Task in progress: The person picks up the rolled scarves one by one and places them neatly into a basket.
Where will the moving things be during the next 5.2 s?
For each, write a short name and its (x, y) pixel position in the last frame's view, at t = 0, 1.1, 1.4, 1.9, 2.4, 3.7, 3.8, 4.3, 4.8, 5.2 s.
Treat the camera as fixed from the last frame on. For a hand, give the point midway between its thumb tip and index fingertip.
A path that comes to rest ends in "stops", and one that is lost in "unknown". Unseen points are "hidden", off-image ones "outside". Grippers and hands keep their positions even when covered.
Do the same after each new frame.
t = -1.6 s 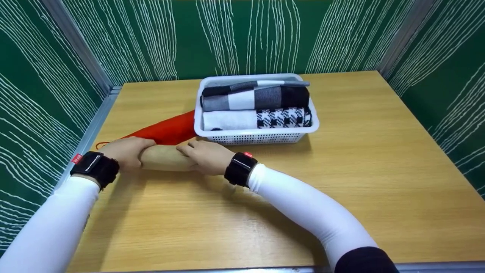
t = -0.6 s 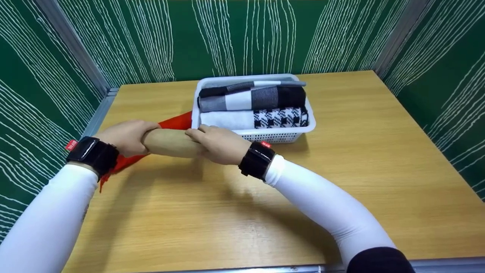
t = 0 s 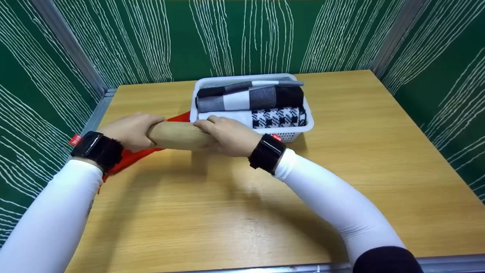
beige rolled scarf: (180, 136) (202, 125) (208, 124) (220, 121) (231, 118) (251, 117) stops
left hand: (172, 138) (190, 128) (199, 127) (210, 124) (223, 120) (244, 121) (245, 121) (245, 116) (238, 114) (238, 114)
right hand: (209, 135) (234, 123) (240, 121) (252, 117) (267, 113) (285, 115) (285, 115) (276, 116) (277, 109) (276, 110)

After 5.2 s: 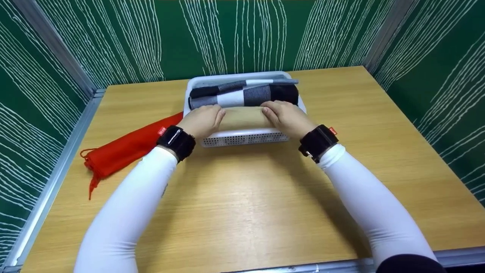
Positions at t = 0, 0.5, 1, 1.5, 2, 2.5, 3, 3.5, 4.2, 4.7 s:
left hand: (232, 114) (231, 111) (211, 108) (187, 107) (171, 113) (164, 123) (159, 131) (149, 138) (141, 143) (138, 144)
right hand: (271, 108) (271, 107) (268, 102) (249, 102) (236, 113) (229, 121) (219, 129) (210, 135) (201, 144) (200, 151)

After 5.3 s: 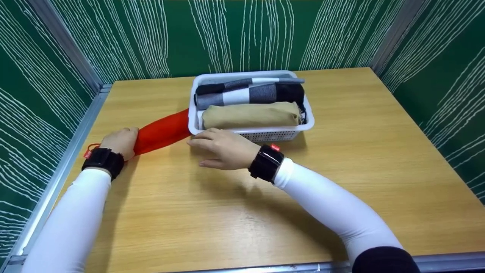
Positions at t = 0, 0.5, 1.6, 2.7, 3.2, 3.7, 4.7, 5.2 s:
red rolled scarf: (152, 136) (154, 139) (157, 148) (157, 158) (156, 159) (153, 159) (155, 157) (154, 151)
left hand: (144, 141) (141, 144) (143, 148) (148, 153) (146, 155) (138, 157) (137, 153) (138, 146)
right hand: (203, 153) (201, 159) (192, 167) (187, 163) (188, 158) (192, 154) (200, 155) (199, 152)

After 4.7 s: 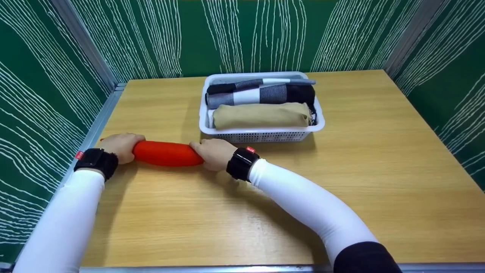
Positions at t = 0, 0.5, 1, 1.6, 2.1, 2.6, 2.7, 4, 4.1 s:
red rolled scarf: (166, 154) (165, 148) (164, 145) (167, 139) (174, 130) (183, 124) (184, 123) (207, 105) (208, 104)
left hand: (149, 150) (150, 143) (147, 138) (147, 131) (153, 125) (161, 120) (162, 119) (180, 104) (181, 104)
right hand: (209, 153) (208, 150) (206, 151) (212, 144) (217, 133) (225, 128) (226, 128) (253, 103) (255, 101)

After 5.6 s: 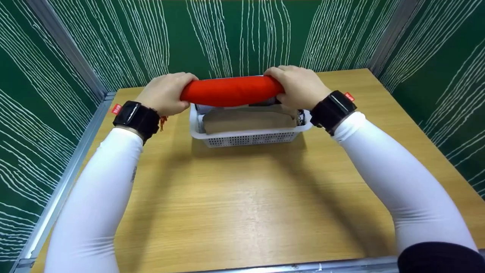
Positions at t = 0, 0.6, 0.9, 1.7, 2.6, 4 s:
red rolled scarf: (231, 91) (242, 90) (247, 89) (250, 90) (252, 97) (250, 99)
left hand: (202, 92) (215, 91) (220, 91) (224, 92) (228, 98) (230, 92)
right hand: (283, 86) (295, 82) (299, 82) (300, 82) (299, 89) (290, 87)

